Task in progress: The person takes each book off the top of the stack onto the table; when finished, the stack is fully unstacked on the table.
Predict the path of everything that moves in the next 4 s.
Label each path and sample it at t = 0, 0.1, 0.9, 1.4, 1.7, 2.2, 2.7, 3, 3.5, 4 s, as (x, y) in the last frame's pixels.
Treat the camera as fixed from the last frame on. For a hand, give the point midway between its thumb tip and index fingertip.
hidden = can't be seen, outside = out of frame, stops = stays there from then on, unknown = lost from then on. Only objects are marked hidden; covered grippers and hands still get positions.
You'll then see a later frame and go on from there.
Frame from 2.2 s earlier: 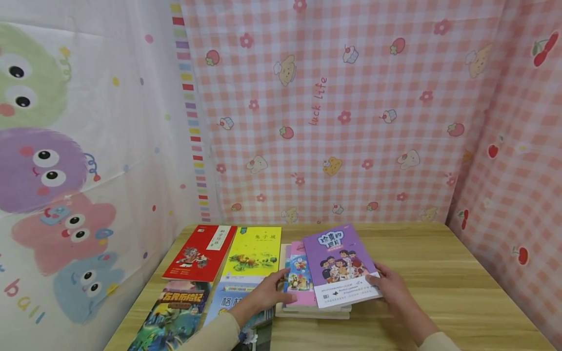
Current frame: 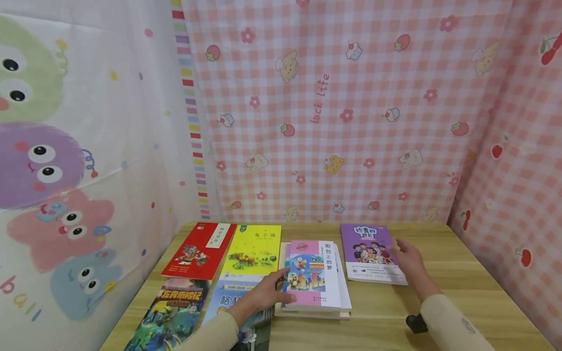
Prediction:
pink book with colorful city cover: (312, 274) (312, 274) (312, 274) (312, 274) (309, 277) (311, 275) (314, 274) (323, 272) (342, 259) (358, 253)
right hand: (386, 239) (383, 240) (341, 259) (335, 269) (333, 276) (332, 275) (334, 275) (344, 271) (361, 260) (374, 256)

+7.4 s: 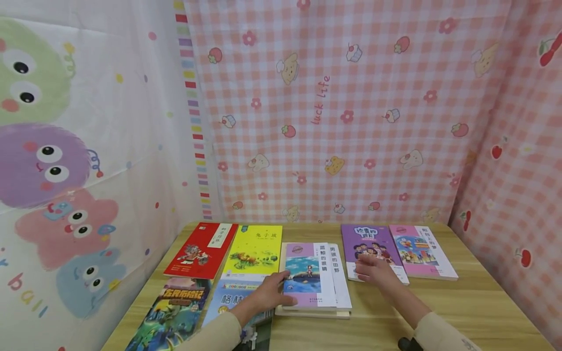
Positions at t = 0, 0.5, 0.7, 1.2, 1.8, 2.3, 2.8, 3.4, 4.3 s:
lilac book with blue whale cover: (309, 275) (309, 275) (309, 275) (310, 275) (318, 276) (333, 274) (339, 275) (350, 280) (375, 291)
right hand: (353, 258) (334, 271) (331, 272) (332, 271) (333, 271) (346, 267) (353, 269) (365, 273) (389, 285)

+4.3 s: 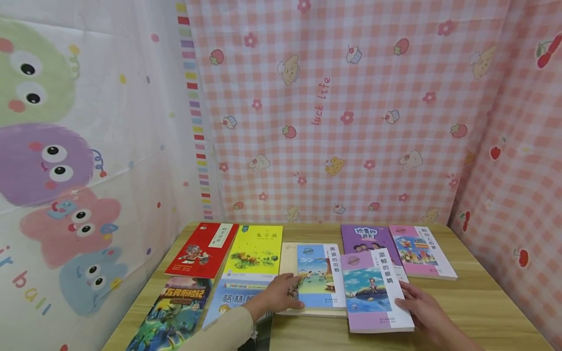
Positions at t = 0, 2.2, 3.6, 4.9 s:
lilac book with blue whale cover: (375, 291) (387, 319) stops
right hand: (389, 284) (387, 293) (340, 276) (336, 272)

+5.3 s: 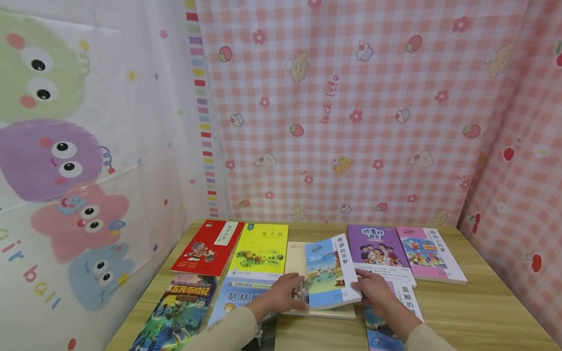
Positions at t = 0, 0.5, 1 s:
light blue book with landscape cover: (332, 272) (347, 272) hidden
right hand: (348, 272) (364, 275) unknown

